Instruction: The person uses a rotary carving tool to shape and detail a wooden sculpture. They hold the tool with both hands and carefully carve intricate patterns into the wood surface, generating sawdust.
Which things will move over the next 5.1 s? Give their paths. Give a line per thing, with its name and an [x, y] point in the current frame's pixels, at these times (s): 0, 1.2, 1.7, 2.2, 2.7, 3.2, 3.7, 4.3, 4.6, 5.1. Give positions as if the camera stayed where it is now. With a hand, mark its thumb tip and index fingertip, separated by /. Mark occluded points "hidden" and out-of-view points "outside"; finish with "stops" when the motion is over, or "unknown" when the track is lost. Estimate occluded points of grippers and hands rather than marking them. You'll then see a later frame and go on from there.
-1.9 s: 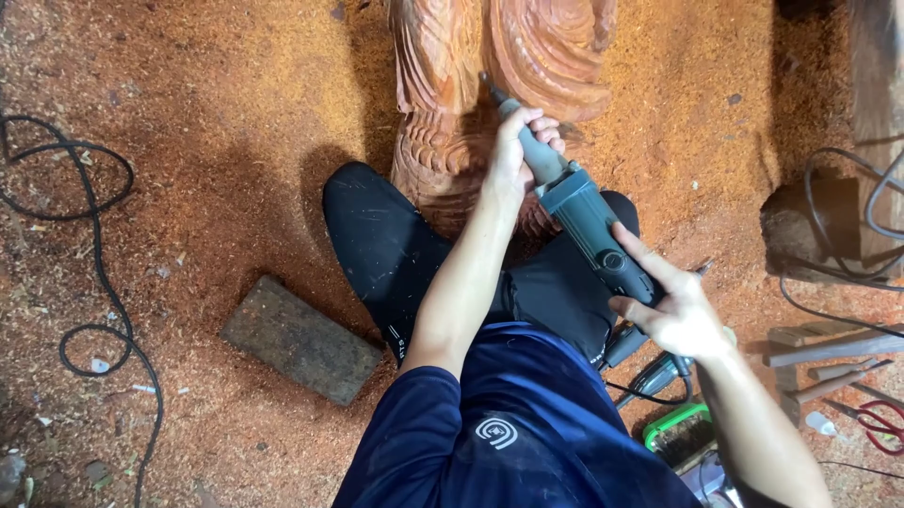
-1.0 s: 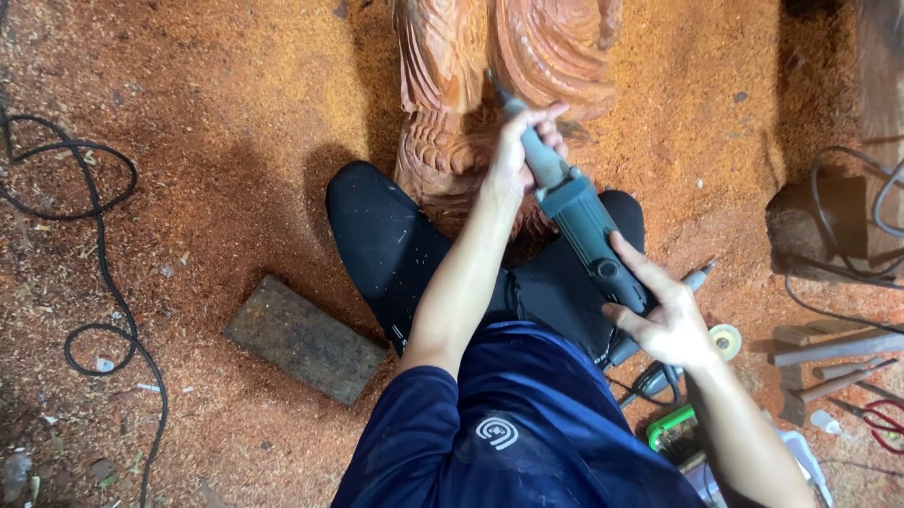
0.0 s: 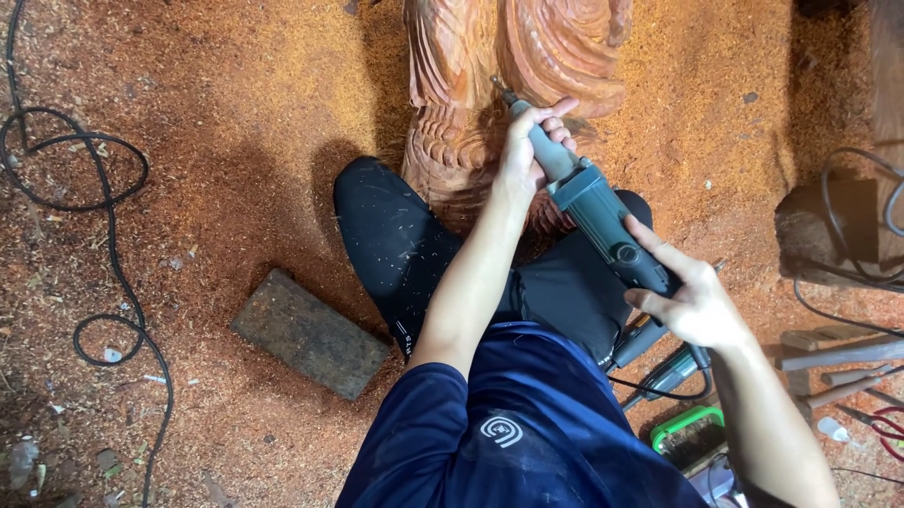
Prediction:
right hand: [629, 295]/[627, 218] [656, 300]/[648, 228] [661, 302]/[650, 228] [650, 296]/[640, 222] [652, 294]/[640, 221] [636, 297]/[633, 223] [651, 296]/[636, 219] [651, 296]/[640, 219] [637, 293]/[632, 220] [650, 290]/[638, 215]

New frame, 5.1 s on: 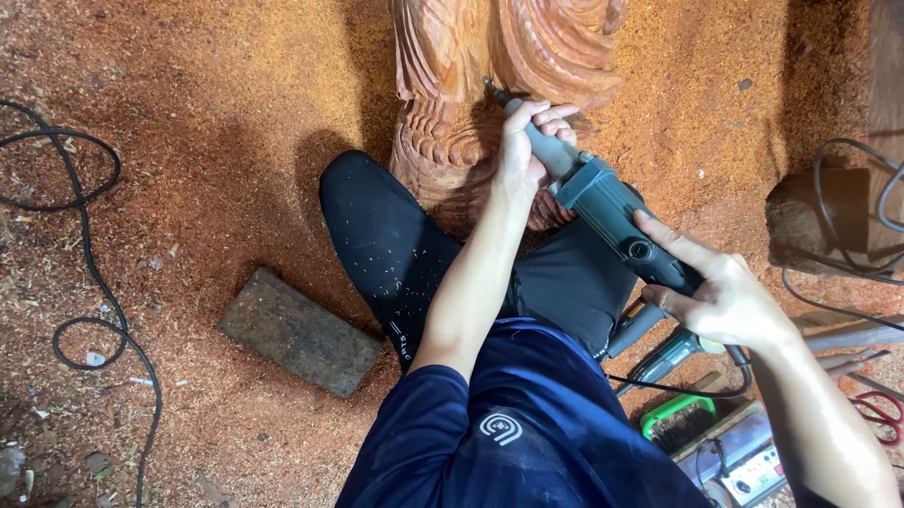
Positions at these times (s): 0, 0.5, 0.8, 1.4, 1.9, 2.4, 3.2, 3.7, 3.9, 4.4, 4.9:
teal and grey rotary carving tool: [599, 195] [603, 193] [605, 191] [611, 196] [618, 198] [616, 197] [611, 195] [621, 196] [613, 192] [611, 193] [627, 190]
left hand: [548, 101]/[578, 104] [549, 106]/[578, 104] [549, 108]/[580, 105] [557, 104]/[553, 113] [559, 110]/[555, 121] [558, 112]/[557, 121] [556, 111]/[550, 122] [555, 117]/[583, 97] [557, 101]/[564, 105] [554, 108]/[563, 114] [556, 114]/[584, 97]
right hand: [650, 294]/[638, 218] [659, 293]/[643, 215] [668, 291]/[647, 213] [660, 296]/[657, 221] [673, 297]/[662, 218] [671, 299]/[659, 218] [666, 294]/[653, 213] [687, 294]/[664, 212] [668, 307]/[656, 214] [672, 300]/[653, 214] [720, 294]/[673, 204]

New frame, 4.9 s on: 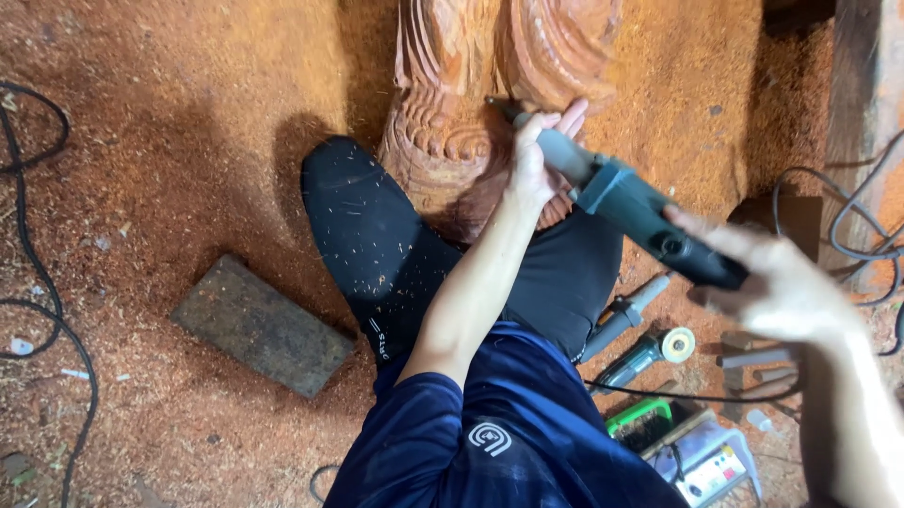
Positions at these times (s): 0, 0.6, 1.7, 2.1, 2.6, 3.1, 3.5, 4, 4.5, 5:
left hand: [556, 115]/[583, 102] [557, 117]/[581, 110] [560, 119]/[551, 132] [557, 108]/[552, 118] [557, 107]/[554, 121] [564, 109]/[580, 105] [570, 113]/[586, 107] [573, 114]/[591, 108] [571, 115]/[593, 107] [570, 110]/[580, 114]
right hand: [708, 303]/[670, 212] [677, 311]/[661, 224] [677, 311]/[658, 221] [664, 309]/[654, 223] [661, 304]/[652, 215] [689, 302]/[670, 216] [698, 305]/[677, 218] [713, 299]/[682, 214] [719, 298]/[688, 212] [710, 294]/[690, 209]

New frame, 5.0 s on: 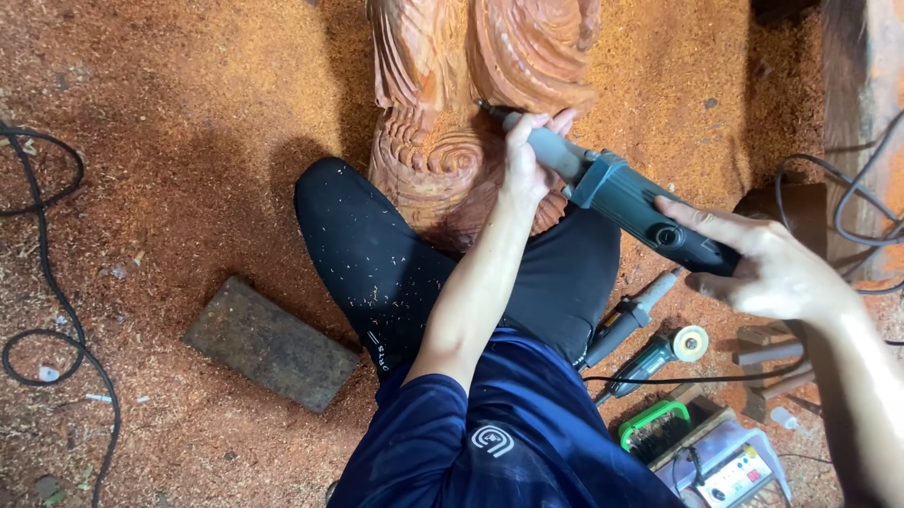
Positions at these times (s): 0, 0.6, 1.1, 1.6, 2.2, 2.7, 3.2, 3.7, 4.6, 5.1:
left hand: [546, 116]/[557, 119] [538, 122]/[544, 137] [536, 116]/[566, 109] [539, 120]/[538, 133] [536, 121]/[537, 132] [542, 122]/[540, 134] [542, 124]/[567, 116] [544, 127]/[571, 110] [542, 127]/[568, 110] [535, 116]/[538, 130]
right hand: [692, 288]/[663, 205] [699, 280]/[651, 201] [673, 295]/[641, 209] [692, 289]/[647, 205] [683, 283]/[642, 198] [692, 288]/[651, 206] [695, 292]/[652, 208] [701, 293]/[654, 209] [686, 295]/[649, 211] [684, 293]/[643, 206]

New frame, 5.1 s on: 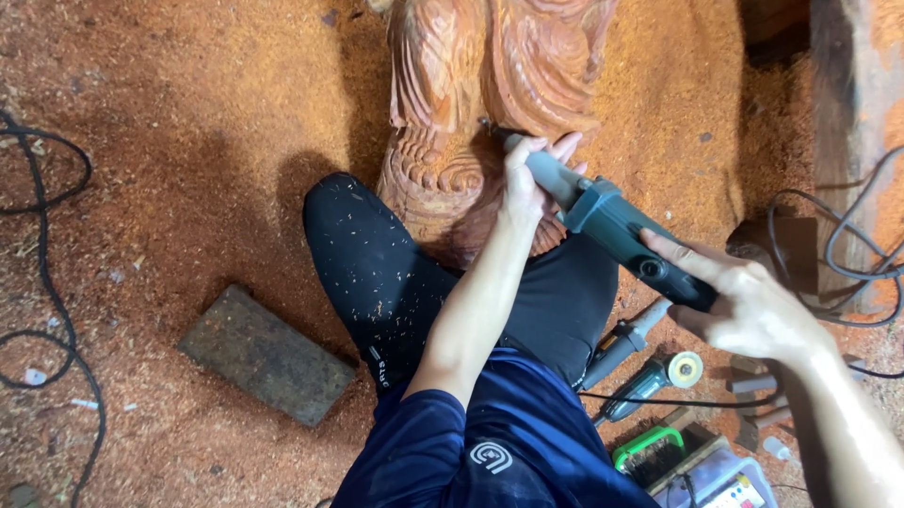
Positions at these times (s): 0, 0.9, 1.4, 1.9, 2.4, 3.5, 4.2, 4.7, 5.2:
teal and grey rotary carving tool: [605, 216] [614, 223] [551, 221] [472, 199] [488, 233] [579, 233] [574, 239] stops
left hand: [542, 142]/[544, 154] [547, 153]/[558, 154] [570, 133]/[532, 128] [439, 110]/[423, 105] [472, 126]/[468, 113] [524, 154]/[525, 159] stops
right hand: [684, 317]/[646, 231] [697, 317]/[652, 238] [571, 296]/[585, 219] [504, 270]/[511, 202] [518, 323]/[508, 271] [635, 316]/[633, 252] [626, 323]/[628, 262] [621, 324]/[626, 264] [619, 326]/[623, 265]

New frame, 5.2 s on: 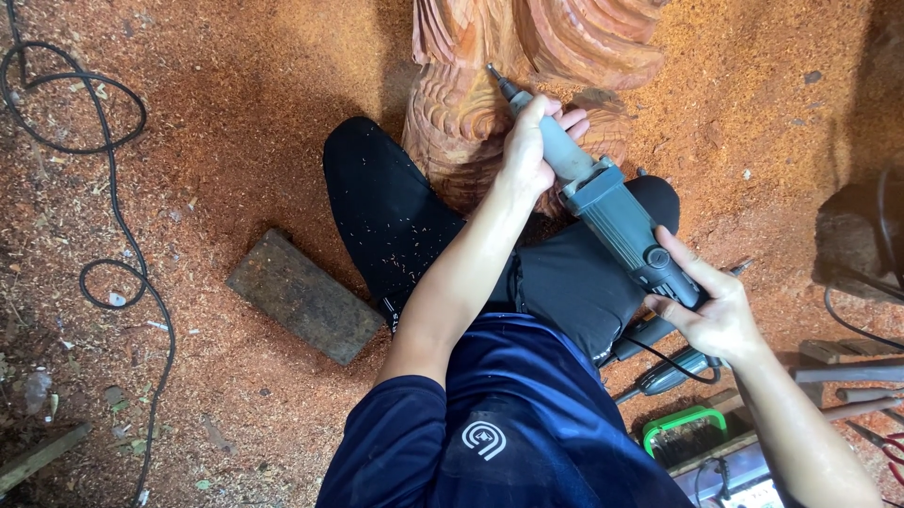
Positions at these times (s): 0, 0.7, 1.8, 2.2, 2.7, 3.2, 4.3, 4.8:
teal and grey rotary carving tool: [605, 205] [616, 187] [608, 197] [608, 198] [617, 186] [620, 176] [624, 176] [619, 185]
right hand: [648, 302]/[661, 235] [674, 285]/[677, 209] [659, 296]/[668, 226] [655, 296]/[666, 226] [676, 284]/[678, 208] [692, 274]/[686, 192] [694, 274]/[689, 185] [685, 285]/[684, 202]

